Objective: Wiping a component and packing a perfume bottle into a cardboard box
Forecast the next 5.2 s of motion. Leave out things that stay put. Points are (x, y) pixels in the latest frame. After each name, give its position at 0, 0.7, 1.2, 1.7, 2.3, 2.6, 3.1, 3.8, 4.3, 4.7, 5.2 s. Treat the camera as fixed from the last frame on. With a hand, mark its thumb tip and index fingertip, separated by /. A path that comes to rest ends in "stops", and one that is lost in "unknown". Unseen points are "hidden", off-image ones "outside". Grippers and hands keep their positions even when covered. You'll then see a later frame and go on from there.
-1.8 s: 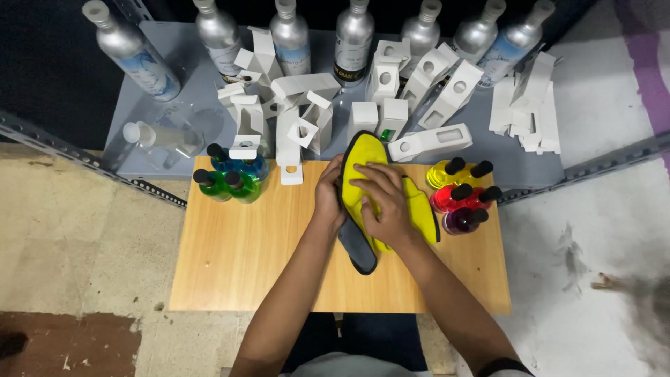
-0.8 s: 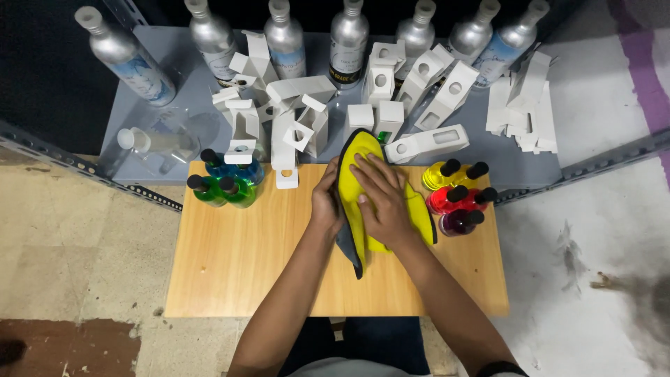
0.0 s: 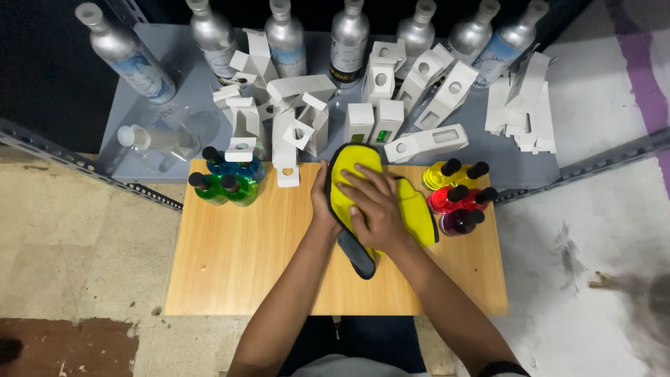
left hand: (329, 157)/(345, 161) (327, 154)/(345, 155) (331, 154)/(350, 157) (330, 147)/(355, 151) (332, 150)/(349, 156) (327, 157)/(340, 164) (328, 158)/(339, 163) (334, 153)/(345, 160) (335, 161)/(348, 164) (335, 163)/(349, 163) (331, 166)/(344, 167)
right hand: (351, 204)/(335, 185) (347, 206)/(330, 189) (357, 199)/(343, 174) (361, 190)/(348, 165) (361, 188)/(348, 164) (344, 209)/(328, 193) (351, 204)/(336, 185) (350, 206)/(332, 190) (363, 189)/(350, 166) (362, 193)/(346, 171) (349, 211)/(331, 189)

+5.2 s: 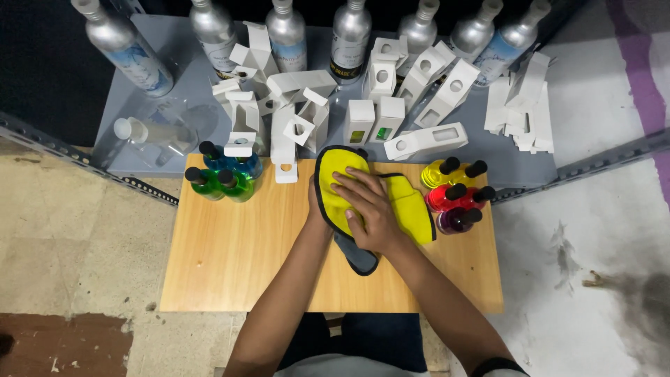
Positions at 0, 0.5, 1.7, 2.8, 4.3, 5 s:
left hand: (330, 163)/(342, 165) (326, 168)/(337, 170) (322, 164)/(337, 165) (338, 159)/(348, 146) (329, 158)/(343, 156) (324, 158)/(337, 153)
right hand: (348, 208)/(330, 186) (346, 209)/(329, 185) (343, 207)/(326, 193) (349, 198)/(337, 171) (340, 208)/(322, 184) (348, 198)/(333, 172)

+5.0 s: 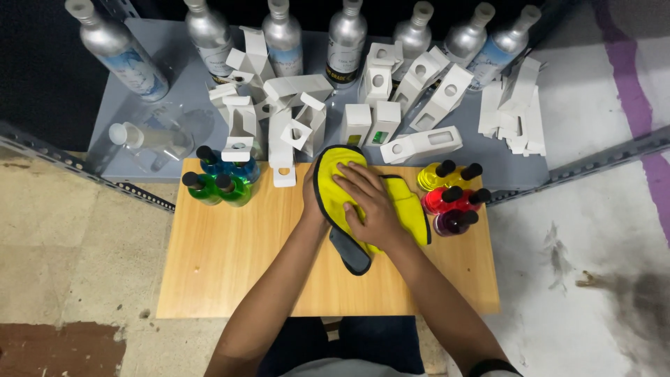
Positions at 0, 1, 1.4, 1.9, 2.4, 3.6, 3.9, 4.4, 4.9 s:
left hand: (321, 162)/(334, 157) (327, 166)/(341, 167) (326, 166)/(341, 167) (329, 163)/(335, 165) (334, 168)/(340, 174) (332, 163)/(341, 166) (324, 168)/(336, 170) (326, 166)/(341, 171) (328, 164)/(340, 166)
right hand: (347, 202)/(331, 176) (339, 211)/(324, 188) (352, 197)/(339, 170) (355, 191)/(345, 164) (358, 191)/(345, 169) (356, 190)/(346, 164) (348, 204)/(335, 180) (348, 201)/(336, 177) (355, 193)/(346, 165)

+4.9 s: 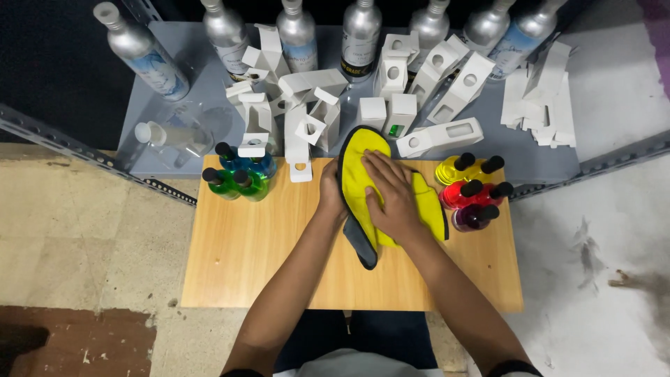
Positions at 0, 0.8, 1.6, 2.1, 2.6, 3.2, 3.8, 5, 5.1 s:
right hand: (369, 186)/(360, 159) (363, 196)/(355, 169) (354, 203)/(342, 178) (362, 194)/(352, 166) (367, 187)/(357, 160) (364, 189)/(355, 161) (361, 192)/(348, 168) (355, 201)/(340, 179) (362, 193)/(348, 167)

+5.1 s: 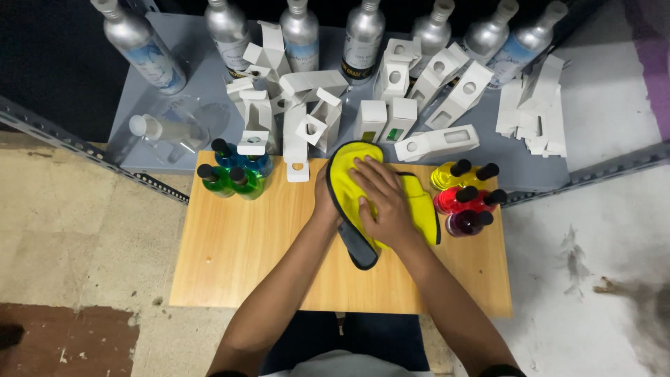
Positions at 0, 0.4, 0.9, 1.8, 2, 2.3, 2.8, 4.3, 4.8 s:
left hand: (335, 162)/(347, 159) (343, 163)/(357, 155) (344, 168)/(357, 159) (331, 152)/(346, 155) (336, 141)/(352, 152) (355, 159)/(351, 160) (361, 165)/(367, 149) (358, 172)/(366, 153) (357, 167)/(364, 150)
right hand: (361, 196)/(349, 170) (359, 200)/(346, 176) (376, 186)/(365, 166) (364, 200)/(347, 181) (380, 185)/(368, 162) (356, 196)/(350, 182) (379, 181)/(364, 169) (363, 186)/(361, 177) (374, 178)/(364, 171)

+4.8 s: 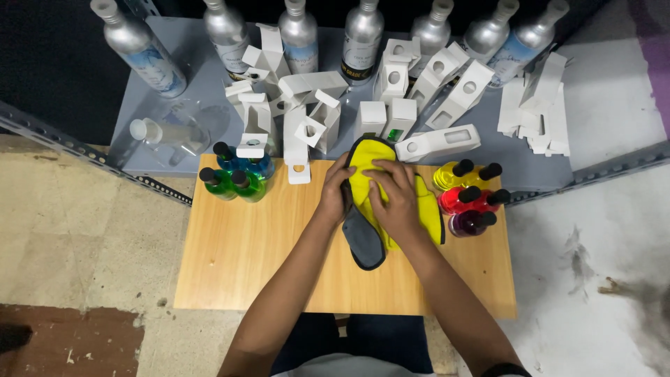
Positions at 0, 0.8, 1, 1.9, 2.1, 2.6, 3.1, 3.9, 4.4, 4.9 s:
left hand: (356, 168)/(363, 151) (356, 163)/(364, 150) (352, 166)/(362, 150) (358, 162)/(363, 152) (358, 166)/(366, 153) (360, 162)/(365, 152) (351, 161)/(357, 147) (354, 163)/(359, 150) (363, 156)/(355, 155) (358, 161)/(353, 163)
right hand: (373, 179)/(363, 172) (379, 175)/(367, 168) (364, 187)/(350, 181) (367, 184)/(351, 178) (375, 178)/(364, 168) (368, 182)/(356, 171) (364, 189)/(347, 185) (371, 181)/(359, 168) (362, 188)/(348, 176) (354, 193)/(341, 184)

